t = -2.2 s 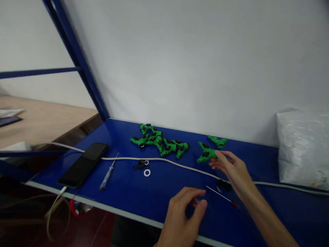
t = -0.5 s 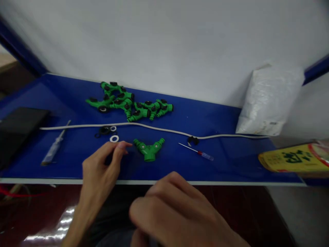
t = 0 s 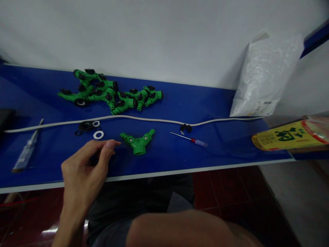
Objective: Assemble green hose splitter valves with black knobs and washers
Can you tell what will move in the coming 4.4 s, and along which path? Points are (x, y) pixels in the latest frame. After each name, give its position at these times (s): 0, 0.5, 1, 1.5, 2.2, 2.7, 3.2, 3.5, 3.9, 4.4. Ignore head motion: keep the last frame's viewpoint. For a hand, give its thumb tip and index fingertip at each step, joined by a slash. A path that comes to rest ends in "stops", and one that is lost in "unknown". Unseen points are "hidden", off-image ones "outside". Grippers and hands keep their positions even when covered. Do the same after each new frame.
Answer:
green Y hose splitter body: (138, 143) (138, 143) (138, 143) (138, 143) (138, 143) (140, 145) (143, 147) (144, 148) (144, 148) (142, 150)
black valve knob: (189, 128) (189, 128) (190, 129) (177, 147) (154, 169) (157, 138) (141, 139) (144, 139) (145, 140) (146, 142)
left hand: (113, 144)/(117, 146) (119, 147)/(120, 144) (131, 149)/(136, 142) (160, 149)/(165, 145) (151, 169)/(154, 163) (140, 152)/(134, 136) (144, 152)/(140, 139) (144, 153)/(140, 139) (141, 155)/(141, 140) (144, 147)/(146, 141)

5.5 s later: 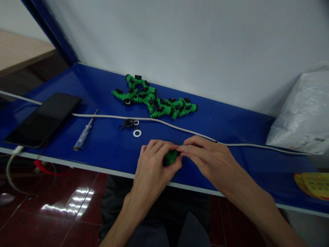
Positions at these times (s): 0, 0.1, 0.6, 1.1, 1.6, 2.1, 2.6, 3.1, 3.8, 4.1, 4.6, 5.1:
red and clear handled screwdriver: (221, 159) (221, 159) (224, 162) (227, 152) (219, 149) (209, 147) hidden hidden hidden hidden hidden hidden
left hand: (177, 156)/(179, 151) (177, 156)/(179, 151) (180, 152)/(182, 149) (179, 151)/(183, 147) (179, 153)/(183, 150) (178, 153)/(182, 151) (178, 151)/(181, 152) (177, 151)/(179, 148) (176, 151)/(180, 150) (176, 152)/(176, 147) (170, 152)/(170, 150) (175, 151)/(177, 152)
right hand: (190, 148)/(178, 150) (198, 151)/(189, 145) (231, 167)/(227, 164) (231, 153)/(225, 152) (225, 150)/(219, 150) (225, 158)/(205, 151) (213, 156)/(189, 138) (209, 153)/(185, 141) (198, 150)/(178, 137) (219, 159)/(202, 157) (219, 161)/(199, 152) (220, 176)/(203, 166)

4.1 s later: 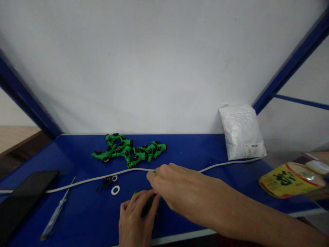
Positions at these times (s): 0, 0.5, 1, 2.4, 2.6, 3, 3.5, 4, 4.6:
green Y hose splitter body: (149, 204) (146, 207) (147, 208) (147, 212) (147, 210) (149, 209) (150, 209) (150, 208) (146, 207)
red and clear handled screwdriver: hidden hidden hidden hidden (156, 182) (152, 186) (168, 188) (182, 190) (186, 198)
left hand: (155, 198)/(155, 193) (151, 200)/(151, 198) (153, 198)/(155, 198) (154, 197)/(159, 195) (155, 195)/(159, 194) (155, 196)/(160, 196) (158, 197)/(160, 192) (158, 199)/(161, 193) (149, 195)/(153, 186)
right hand: (167, 198)/(156, 201) (163, 201)/(149, 198) (171, 213)/(159, 209) (154, 192)/(152, 192) (159, 196)/(160, 199) (156, 197)/(161, 202) (158, 187)/(163, 196) (182, 191)/(184, 193) (196, 178)/(184, 172)

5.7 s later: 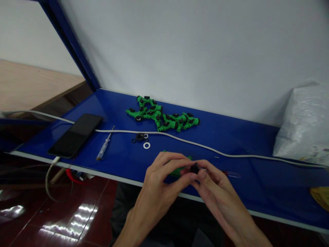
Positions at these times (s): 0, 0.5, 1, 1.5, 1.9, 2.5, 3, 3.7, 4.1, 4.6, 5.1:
black valve knob: (194, 168) (178, 156) (170, 160) (173, 159) (174, 160) (173, 161) hidden hidden hidden (173, 161) (175, 161)
small silver screw: (216, 157) (216, 157) (216, 157) (216, 157) (216, 157) (208, 154) hidden hidden hidden hidden hidden
left hand: (194, 175)/(195, 165) (176, 175)/(167, 153) (176, 172)/(170, 149) (174, 171)/(170, 149) (175, 168)/(170, 151) (172, 165)/(171, 153) (174, 165)/(174, 156) (171, 165)/(173, 157) (169, 165)/(173, 157) (175, 164)/(174, 156) (156, 170)/(158, 168)
right hand: (197, 170)/(191, 166) (179, 163)/(175, 153) (175, 163)/(168, 156) (180, 162)/(173, 148) (220, 157)/(215, 157) (207, 154)/(205, 156) (181, 160)/(173, 167) (184, 163)/(167, 165) (176, 166)/(171, 168) (193, 158)/(180, 159) (242, 197)/(225, 184)

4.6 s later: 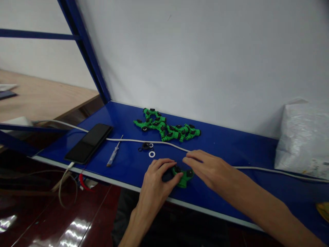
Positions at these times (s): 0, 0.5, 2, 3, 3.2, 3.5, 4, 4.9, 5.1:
red and clear handled screwdriver: (226, 182) (226, 182) (226, 182) (226, 182) (226, 182) (226, 182) (226, 180) (205, 163) (194, 163)
left hand: (179, 173)/(178, 165) (162, 178)/(163, 176) (176, 167)/(181, 167) (176, 167)/(180, 167) (176, 166)/(180, 166) (177, 166)/(180, 167) (176, 170)/(181, 168) (183, 174)/(184, 168) (183, 174)/(184, 168)
right hand: (196, 167)/(184, 167) (244, 208)/(227, 194) (236, 187)/(232, 179) (236, 188)/(232, 179) (237, 188)/(232, 180) (236, 187)/(233, 179) (237, 189)/(233, 181) (210, 164)/(210, 158) (200, 165)/(199, 159)

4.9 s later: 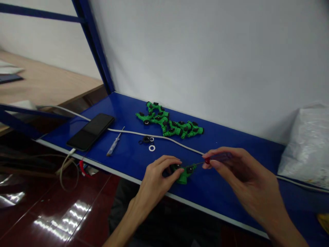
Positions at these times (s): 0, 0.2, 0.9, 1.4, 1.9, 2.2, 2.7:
red and clear handled screwdriver: (206, 161) (195, 160) (193, 163) (187, 149) (187, 149) (184, 151) (188, 155)
black valve knob: (190, 169) (189, 170) (189, 170) (190, 170) (190, 175) stops
left hand: (182, 170)/(183, 164) (181, 170)/(183, 165) (181, 170)/(182, 163) (181, 160)/(179, 163) (180, 159)/(179, 162) (185, 162)/(183, 159) (187, 167)/(190, 164)
right hand: (210, 162)/(211, 156) (200, 162)/(200, 156) (195, 163)/(195, 162) (178, 154)/(181, 149) (178, 155)/(184, 155) (187, 158)/(181, 159) (193, 161)/(184, 159)

